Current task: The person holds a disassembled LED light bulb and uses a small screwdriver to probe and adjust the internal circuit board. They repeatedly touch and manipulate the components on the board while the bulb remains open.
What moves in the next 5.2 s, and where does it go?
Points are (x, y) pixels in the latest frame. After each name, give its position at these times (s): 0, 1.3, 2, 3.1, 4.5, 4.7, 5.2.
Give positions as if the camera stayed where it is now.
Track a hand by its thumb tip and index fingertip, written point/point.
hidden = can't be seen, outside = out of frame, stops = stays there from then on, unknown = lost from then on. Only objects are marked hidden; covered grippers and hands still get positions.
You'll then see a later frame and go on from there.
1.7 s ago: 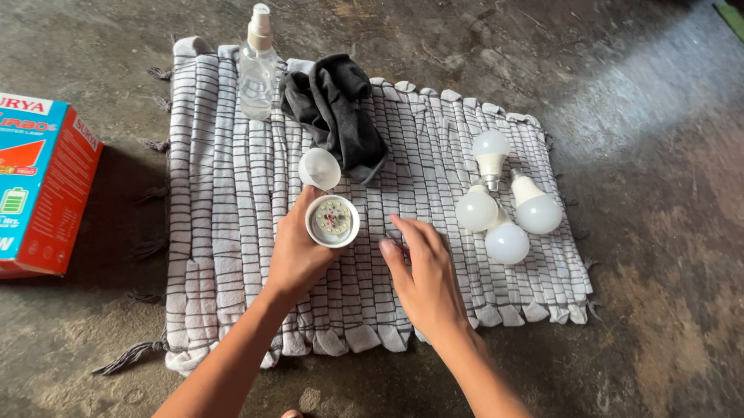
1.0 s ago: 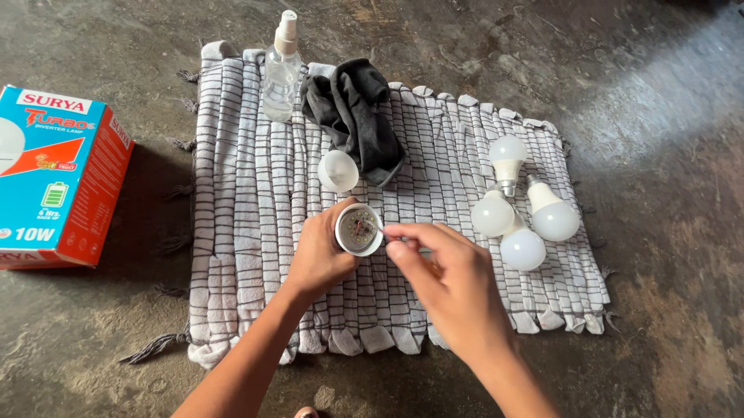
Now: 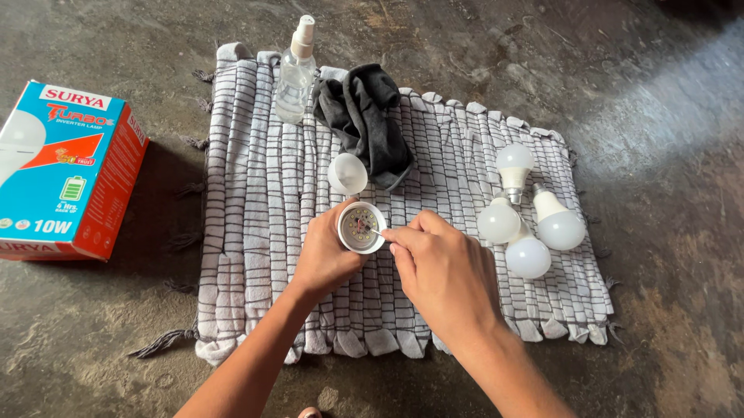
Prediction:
small screwdriver with amber handle: (388, 238) (399, 251) hidden (449, 283) stops
right hand: (396, 247)/(390, 237) (384, 242)/(378, 231) (392, 228)/(387, 213) (352, 241)/(356, 225) (368, 238)/(367, 228) (372, 240)/(366, 230) (372, 229)/(387, 199)

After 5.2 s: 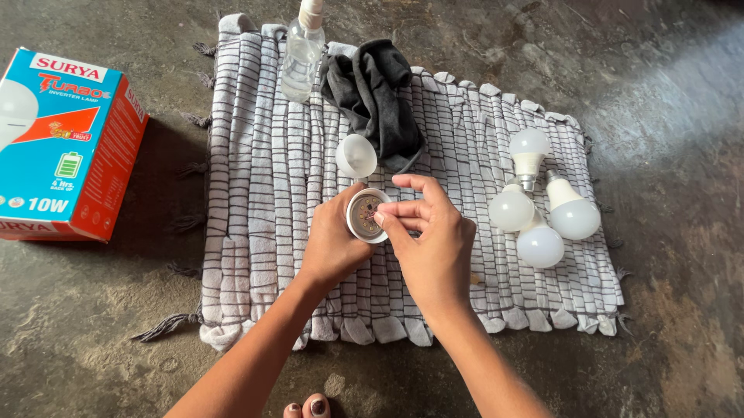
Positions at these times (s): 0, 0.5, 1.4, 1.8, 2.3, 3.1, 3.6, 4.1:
left hand: (381, 225)/(373, 209) (381, 229)/(377, 209) (385, 229)/(380, 210) (384, 231)/(382, 211) (382, 230)/(377, 213) (390, 235)/(381, 213) (401, 243)/(379, 222) (399, 241)/(379, 220)
right hand: (381, 214)/(396, 183) (368, 217)/(406, 177) (378, 220)/(411, 176) (385, 211)/(413, 194) (380, 216)/(398, 206) (383, 225)/(398, 217) (389, 223)/(406, 214) (387, 225)/(408, 207)

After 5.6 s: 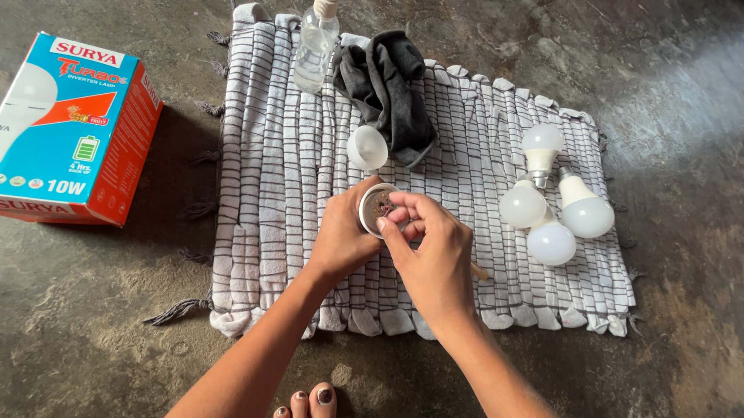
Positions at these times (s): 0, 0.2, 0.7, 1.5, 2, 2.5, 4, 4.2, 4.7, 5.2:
right hand: (385, 221)/(393, 200) (382, 217)/(386, 202) (379, 208)/(386, 208) (381, 205)/(386, 209) (383, 203)/(387, 210) (385, 203)/(387, 210) (379, 212)/(385, 204) (382, 214)/(385, 207) (384, 205)/(389, 201) (385, 203)/(391, 197)

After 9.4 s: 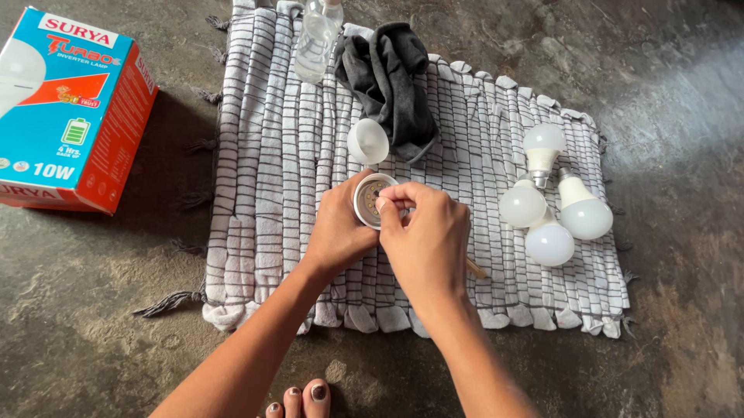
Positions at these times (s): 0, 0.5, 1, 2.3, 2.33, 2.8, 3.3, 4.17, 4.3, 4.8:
small screwdriver with amber handle: (471, 266) (471, 266) (471, 266) (471, 266) (471, 266) (471, 266) (471, 266) (471, 266) (448, 242) (435, 237)
right hand: (383, 198)/(384, 198) (383, 210)/(388, 192) (374, 214)/(372, 196) (379, 197)/(381, 184) (378, 198)/(381, 184) (382, 197)/(387, 193) (384, 201)/(387, 199) (423, 230)/(434, 203) (434, 258)/(446, 229) (430, 252)/(428, 231)

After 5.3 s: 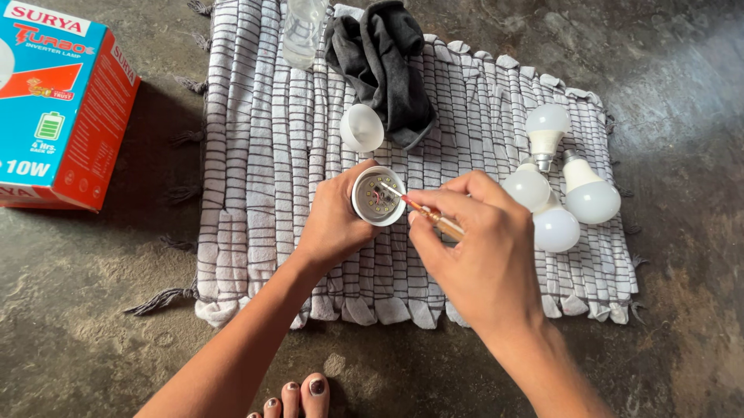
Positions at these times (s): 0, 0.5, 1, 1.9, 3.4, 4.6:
open white LED bulb body with circuit board: (379, 195) (378, 198) (377, 201) (382, 210) (377, 199) (385, 212)
small screwdriver with amber handle: (423, 210) (422, 197) (420, 167) (400, 172) (400, 175) (417, 166)
left hand: (396, 210)/(386, 189) (392, 213)/(387, 190) (387, 217)/(381, 196) (387, 227)/(384, 200) (389, 214)/(381, 193) (389, 232)/(392, 205)
right hand: (418, 216)/(414, 193) (410, 197)/(403, 183) (423, 170)/(407, 165) (409, 165)/(404, 169) (400, 182)/(395, 173) (422, 185)/(396, 181)

